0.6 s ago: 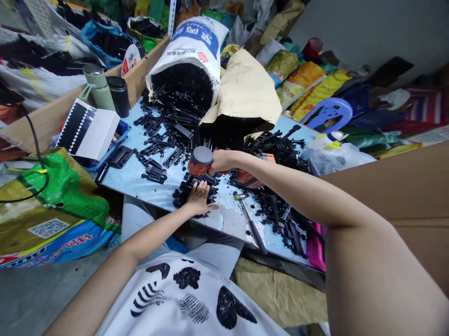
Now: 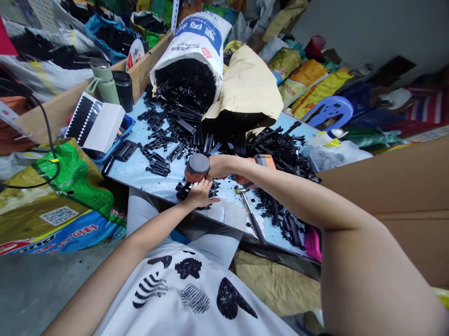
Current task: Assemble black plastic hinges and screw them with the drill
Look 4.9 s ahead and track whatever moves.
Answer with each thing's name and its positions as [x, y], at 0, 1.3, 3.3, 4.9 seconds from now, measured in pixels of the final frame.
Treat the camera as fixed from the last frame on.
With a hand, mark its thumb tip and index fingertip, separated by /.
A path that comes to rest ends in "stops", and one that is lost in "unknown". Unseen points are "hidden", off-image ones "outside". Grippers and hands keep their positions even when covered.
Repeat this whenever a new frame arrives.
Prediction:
orange and grey cordless drill: [219, 169] hidden [267, 215] hidden

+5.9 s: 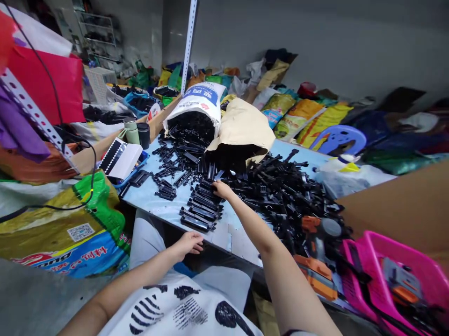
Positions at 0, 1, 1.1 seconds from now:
left hand: [205, 237]/[203, 238] [198, 227]/[199, 228] [198, 224]/[198, 226]
right hand: [215, 192]/[213, 187] [209, 206]/[210, 202] [203, 202]/[207, 193]

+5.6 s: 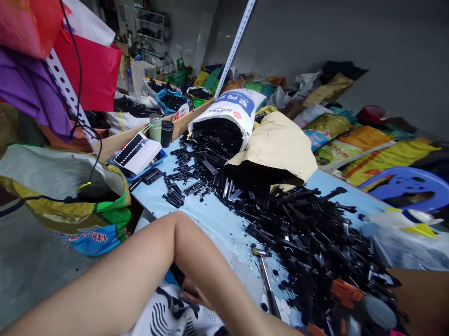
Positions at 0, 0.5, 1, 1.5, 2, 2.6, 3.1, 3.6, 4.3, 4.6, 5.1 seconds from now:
black plastic hinge housing: hidden hidden hidden hidden hidden hidden hidden [217, 212] [217, 227] [216, 234] [213, 243]
short black hinge bracket: hidden hidden hidden hidden hidden hidden [187, 204] [189, 215] [193, 227] [194, 225] [198, 230]

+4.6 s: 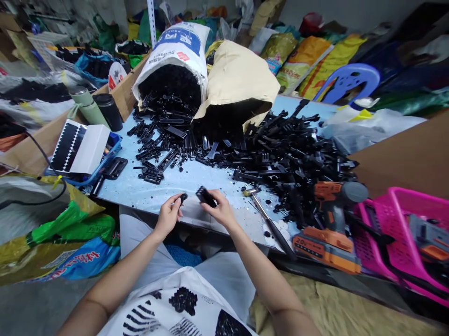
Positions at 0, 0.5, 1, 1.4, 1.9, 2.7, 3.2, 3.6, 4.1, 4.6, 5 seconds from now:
black plastic hinge housing: [206, 197] [207, 206] [212, 208] [215, 210] [211, 204] [204, 203] [204, 205] [203, 208] stops
short black hinge bracket: [180, 200] [186, 203] [201, 206] [207, 203] [205, 198] hidden hidden hidden hidden [189, 215] [189, 215]
long black hinge arm: hidden hidden hidden hidden hidden hidden [238, 197] [231, 214] stops
left hand: [181, 198]/[183, 195] [188, 203]/[189, 196] [199, 211]/[204, 201] [204, 208]/[210, 197] [203, 205]/[205, 190] [197, 207]/[208, 201] [199, 205]/[207, 203] [201, 210]/[203, 204] [213, 225]/[209, 206] [207, 191]/[206, 182] [194, 159]/[196, 160]
right hand: [203, 203]/[203, 194] [211, 214]/[209, 201] [210, 213]/[205, 197] [216, 208]/[211, 192] [207, 210]/[208, 189] [258, 162]/[269, 155] [230, 199]/[230, 193] [229, 218]/[228, 213] [219, 221]/[223, 218] [222, 220]/[227, 216] [225, 196]/[224, 193]

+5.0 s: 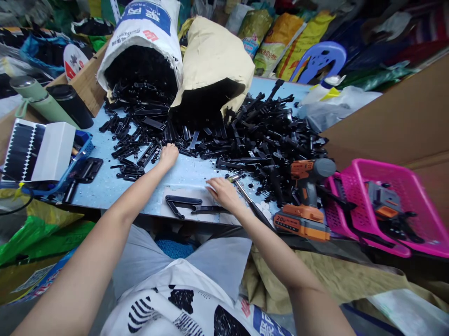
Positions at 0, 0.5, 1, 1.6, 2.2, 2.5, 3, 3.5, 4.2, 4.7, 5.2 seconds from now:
black plastic hinge housing: [184, 200] [184, 200] [184, 200] [184, 200] [189, 202] [194, 205] [194, 202] [206, 255] [180, 162] stops
long black hinge arm: [210, 210] [210, 210] [210, 210] [210, 210] [210, 210] [200, 209] [205, 211] [220, 297] hidden hidden hidden
black plastic hinge housing: hidden hidden hidden hidden hidden hidden hidden hidden hidden [216, 130] [194, 202]
left hand: [174, 152]/[177, 153] [157, 180]/[156, 183] [165, 191]/[164, 195] [170, 195]/[167, 192] [181, 205]/[183, 196] [191, 212]/[194, 198] [192, 208]/[188, 196] [181, 267]/[209, 233] [153, 145]/[150, 142] [143, 142]/[140, 140] [172, 180]/[166, 170]
right hand: [207, 187]/[207, 183] [217, 152]/[216, 153] [209, 159]/[209, 156] [210, 189]/[208, 186] [204, 204]/[199, 201] [205, 215]/[199, 200] [206, 210]/[215, 201] [220, 238]/[196, 214] [218, 125]/[222, 125] [215, 126]/[217, 126] [195, 203]/[188, 200]

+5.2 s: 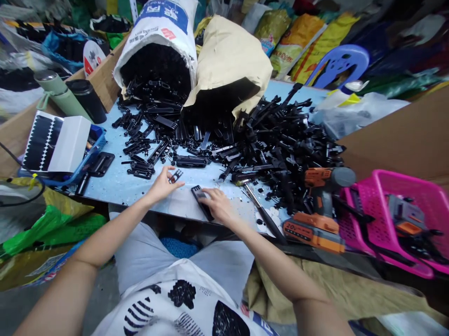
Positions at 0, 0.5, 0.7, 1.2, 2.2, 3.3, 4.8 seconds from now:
black plastic hinge housing: [203, 203] [201, 199] [203, 199] [206, 194] [199, 202] [189, 201] [190, 199]
short black hinge bracket: [175, 176] [188, 193] [188, 193] [193, 192] hidden hidden [178, 207]
long black hinge arm: hidden hidden hidden hidden [230, 173] [209, 211] [214, 208]
left hand: [183, 179]/[177, 168] [191, 194]/[192, 183] [191, 195]/[192, 182] [194, 197]/[199, 186] [188, 201]/[198, 197] [205, 218]/[202, 198] [172, 191]/[168, 191]
right hand: [204, 204]/[197, 200] [203, 188]/[198, 180] [202, 192]/[198, 180] [201, 201]/[197, 184] [236, 168]/[229, 170] [211, 215]/[217, 212] [216, 189]/[213, 189]

